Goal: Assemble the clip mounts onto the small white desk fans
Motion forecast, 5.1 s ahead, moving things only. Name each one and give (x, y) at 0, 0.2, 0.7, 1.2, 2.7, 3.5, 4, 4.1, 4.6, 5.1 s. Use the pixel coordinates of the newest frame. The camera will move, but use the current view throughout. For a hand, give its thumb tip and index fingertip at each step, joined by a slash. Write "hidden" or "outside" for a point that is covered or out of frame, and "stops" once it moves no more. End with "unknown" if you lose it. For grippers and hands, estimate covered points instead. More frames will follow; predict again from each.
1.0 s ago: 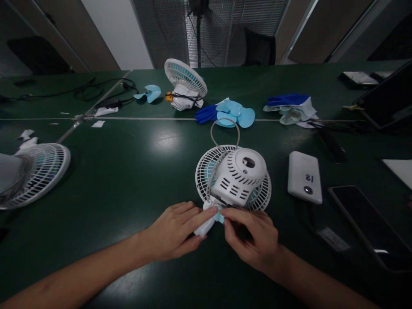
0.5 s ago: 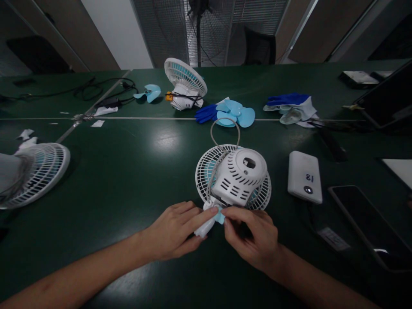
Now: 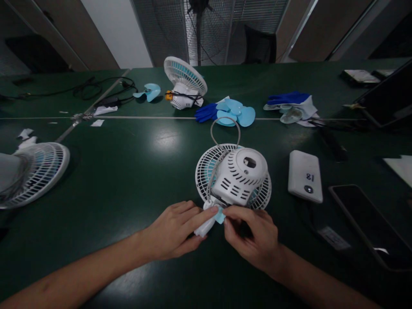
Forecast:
right hand: (229, 219)/(224, 215) (226, 219)/(223, 217) (224, 220)/(225, 221) (228, 220)/(227, 228) (225, 217)/(228, 229) (228, 219)/(226, 226) (227, 216)/(223, 217) (224, 217)/(225, 219) (230, 217)/(220, 214) (226, 217)/(225, 224)

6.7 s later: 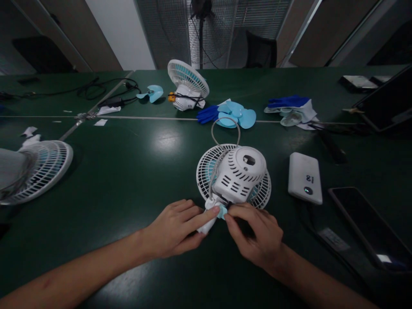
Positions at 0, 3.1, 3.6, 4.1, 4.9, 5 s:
white desk fan with open motor housing: (235, 177) (113, 113) stops
white desk fan with blue motor cap: (30, 172) hidden hidden hidden (216, 162) (216, 161)
light blue tightening knob: (222, 211) (95, 125) stops
white plastic clip mount: hidden hidden (42, 199) (117, 205) (195, 210) (197, 213)
right hand: (229, 216)/(225, 217) (218, 229)/(221, 237) (218, 228)/(220, 237) (217, 227)/(220, 235) (214, 217)/(206, 206) (214, 218)/(207, 207)

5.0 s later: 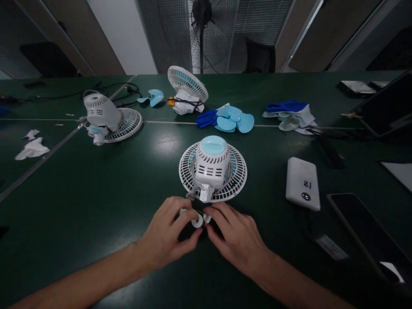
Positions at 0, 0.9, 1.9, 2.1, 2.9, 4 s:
white plastic clip mount: (193, 218) (200, 216) (203, 209) (205, 208) stops
bolt with white knob: (207, 217) (225, 210) (219, 202) stops
left hand: (193, 221)/(199, 213) (212, 243)/(194, 213) (206, 226)/(200, 202) (206, 226)/(201, 200) (204, 221)/(204, 199) (206, 224)/(202, 202)
right hand: (211, 223)/(204, 212) (228, 218)/(222, 203) (224, 208)/(219, 199) (223, 209)/(216, 200) (225, 207)/(221, 197) (224, 207)/(220, 199)

